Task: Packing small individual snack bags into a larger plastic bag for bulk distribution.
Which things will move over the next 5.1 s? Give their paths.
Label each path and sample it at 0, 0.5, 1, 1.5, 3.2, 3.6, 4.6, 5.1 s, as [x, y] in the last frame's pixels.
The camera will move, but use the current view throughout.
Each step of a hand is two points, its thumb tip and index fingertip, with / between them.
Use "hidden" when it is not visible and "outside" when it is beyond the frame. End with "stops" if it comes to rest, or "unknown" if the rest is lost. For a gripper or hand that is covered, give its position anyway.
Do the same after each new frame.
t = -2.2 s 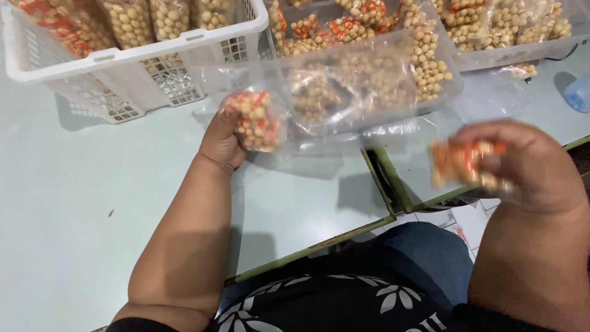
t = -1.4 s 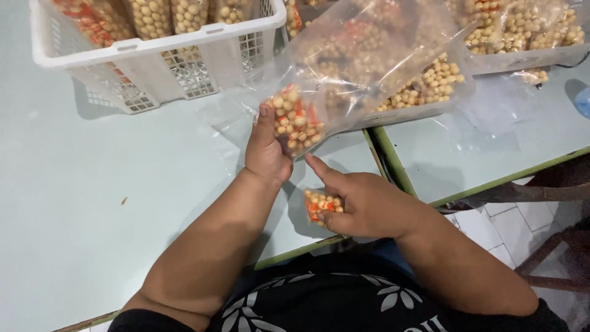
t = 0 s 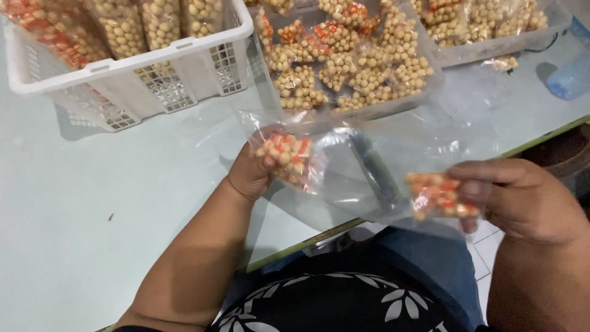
large clear plastic bag: [360, 171] [357, 171] [382, 193] [388, 206] [379, 203] [373, 201] [368, 195] [321, 148]
small orange-printed snack packet: [441, 196] [404, 181] [364, 173] [318, 174] [307, 176] [303, 174] [301, 170] [254, 135]
left hand: [274, 161]/[284, 137] [283, 165]/[292, 140] [296, 179]/[309, 155] [301, 187]/[316, 161] [316, 193]/[320, 166] [316, 195]/[320, 163] [311, 181]/[311, 153] [244, 129]/[264, 125]
right hand: [464, 191]/[449, 175] [420, 193]/[405, 169] [387, 190]/[366, 165] [340, 198]/[328, 163] [329, 208]/[313, 187] [315, 209]/[307, 199] [322, 204]/[314, 184] [404, 181]/[381, 171]

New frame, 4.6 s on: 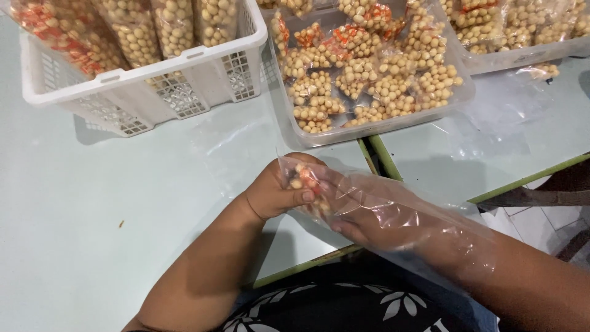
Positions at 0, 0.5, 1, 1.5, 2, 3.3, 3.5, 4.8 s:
large clear plastic bag: [383, 217] [334, 167] [309, 124] [316, 118] [295, 116] [336, 158] [333, 157] [347, 168]
small orange-printed snack packet: [312, 187] [263, 150] [243, 131] [245, 131] [239, 130] hidden hidden hidden
small orange-printed snack packet: hidden hidden hidden hidden [412, 83] [300, 143] [304, 139] [288, 146]
left hand: [321, 199]/[324, 167] [252, 145]/[274, 139] [215, 125]/[228, 107] [224, 125]/[234, 110] [218, 131]/[224, 113] [269, 160]/[270, 133] [269, 165]/[270, 133] [286, 190]/[278, 132]
right hand: [332, 225]/[325, 202] [424, 206]/[399, 192] [394, 134]/[359, 114] [392, 42]/[385, 46] [438, 60]/[430, 58] [333, 152]/[320, 142] [332, 153]/[325, 147] [344, 180]/[310, 161]

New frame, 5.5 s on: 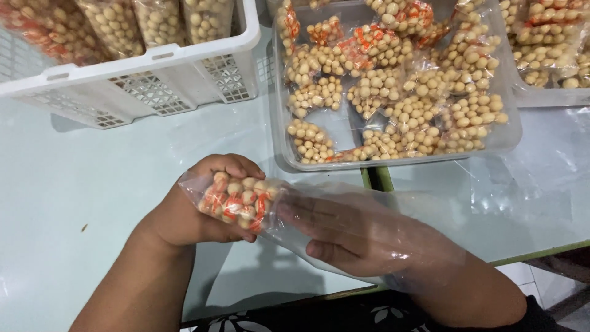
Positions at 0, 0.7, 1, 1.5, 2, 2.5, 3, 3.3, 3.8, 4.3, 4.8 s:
large clear plastic bag: [323, 226] [343, 200] [320, 190] [312, 88] [301, 67] [323, 106] [346, 193] [356, 229] [344, 232] [359, 218] [354, 249]
small orange-printed snack packet: [240, 200] [254, 163] [229, 146] [208, 103] [213, 100] [224, 107] [246, 140] [265, 157] [260, 153] [254, 140] [262, 154]
small orange-printed snack packet: hidden hidden hidden hidden hidden [446, 112] [423, 233] [317, 251] [291, 248] [306, 232] [297, 249]
left hand: [248, 243]/[242, 176] [264, 210]/[279, 178] [245, 189]/[256, 152] [217, 151]/[246, 124] [241, 151]/[240, 109] [244, 167]/[256, 122] [244, 213]/[271, 148] [254, 228]/[286, 162] [250, 223]/[280, 161] [247, 209]/[275, 152] [243, 216]/[281, 169]
right hand: [310, 250]/[284, 209] [332, 206]/[295, 170] [378, 258]/[325, 223] [351, 67]/[359, 16] [323, 51]/[322, 15] [448, 136]/[438, 88] [437, 266]/[433, 226] [330, 275]/[320, 247] [307, 255]/[278, 250] outside [366, 64]/[393, 38]

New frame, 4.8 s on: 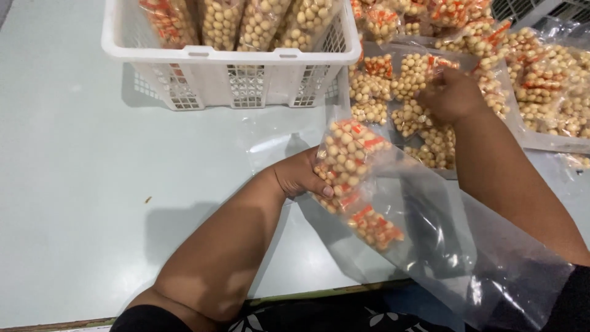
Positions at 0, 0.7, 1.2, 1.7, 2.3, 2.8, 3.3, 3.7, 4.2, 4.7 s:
large clear plastic bag: [433, 226] [425, 155] [416, 168] [428, 196] [423, 192] [422, 193] [434, 181] [435, 190] [429, 171] [421, 180]
small orange-printed snack packet: [350, 145] [328, 114] [332, 122] [349, 135] [349, 134] [346, 131] [340, 124] [345, 131] [335, 122] [336, 125]
small orange-printed snack packet: [375, 228] [384, 183] [382, 191] [386, 208] [376, 199] [376, 197] [388, 185] [388, 193] [384, 179] [381, 184]
small orange-printed snack packet: [433, 92] [555, 139] [539, 240] [440, 209] [391, 200] [390, 195] [391, 180] [391, 188] [387, 174] [385, 180]
small orange-printed snack packet: [442, 68] [442, 68] [442, 68] [442, 68] [442, 68] [442, 68] [442, 68] [443, 70] [485, 79] [560, 254]
left hand: [330, 195]/[359, 161] [332, 170]/[347, 135] [331, 177]/[346, 139] [341, 190]/[361, 147] [341, 187]/[361, 142] [337, 185]/[357, 141] [339, 178]/[358, 134] [339, 182]/[361, 145] [336, 173]/[351, 137] [335, 178]/[350, 140]
right hand: [421, 90]/[444, 75] outside/[556, 103] [524, 252]/[528, 218] [438, 219]/[431, 194] [398, 223]/[385, 201] [409, 230]/[385, 179] unknown

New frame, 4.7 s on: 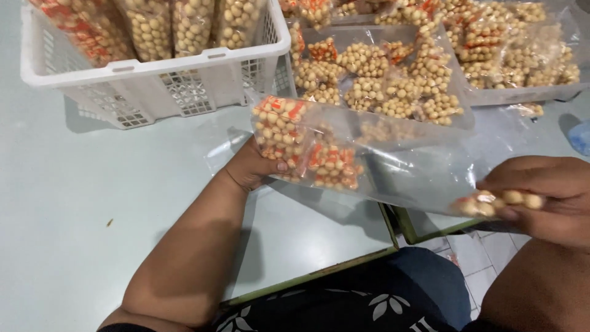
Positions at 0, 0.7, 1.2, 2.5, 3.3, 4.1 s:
large clear plastic bag: [369, 157] [370, 174] [375, 174] [349, 137] [342, 129] [372, 168]
small orange-printed snack packet: [279, 118] [291, 130] [292, 133] [259, 107] [261, 108] [292, 132]
small orange-printed snack packet: [498, 202] [340, 181] [342, 184] [317, 151] [323, 148] [345, 176]
small orange-printed snack packet: hidden hidden hidden [379, 60] [498, 164] [402, 170]
left hand: [287, 170]/[298, 130] [292, 181]/[307, 138] [290, 183]/[308, 141] [273, 160]/[286, 122] [275, 158]/[282, 124] [296, 180]/[309, 135]
right hand: [497, 207]/[482, 188] [352, 184]/[335, 159] [397, 201]/[369, 151] [395, 48]/[373, 63] [508, 164]/[534, 127] [418, 180]/[419, 153]

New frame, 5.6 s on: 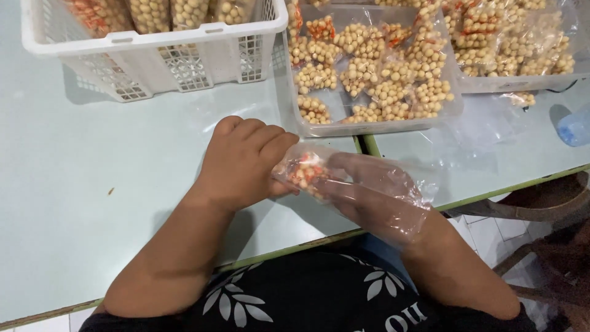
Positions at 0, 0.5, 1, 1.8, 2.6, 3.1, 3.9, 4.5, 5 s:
large clear plastic bag: [336, 183] [333, 181] [310, 143] [261, 98] [280, 116] [304, 148] [321, 178] [322, 180] [305, 160]
small orange-printed snack packet: [307, 174] [305, 171] [291, 141] [255, 110] [265, 123] [285, 148] hidden hidden hidden
small orange-printed snack packet: [313, 110] [313, 110] [313, 110] [316, 108] [388, 66] [376, 145] [289, 171] [286, 173] [277, 153]
left hand: [295, 189]/[294, 141] [308, 188]/[291, 143] [281, 163]/[255, 114] [239, 128]/[199, 95] [249, 139]/[215, 100] [269, 163]/[246, 120] [291, 189]/[280, 140] [281, 197]/[277, 151] [272, 175]/[265, 145]
right hand: [319, 192]/[325, 185] [335, 197]/[313, 190] [432, 130]/[414, 125] [318, 119]/[322, 102] [408, 65]/[407, 61] [396, 135]/[384, 127] [315, 190]/[300, 155] [311, 187]/[318, 183] [394, 148]/[375, 152]

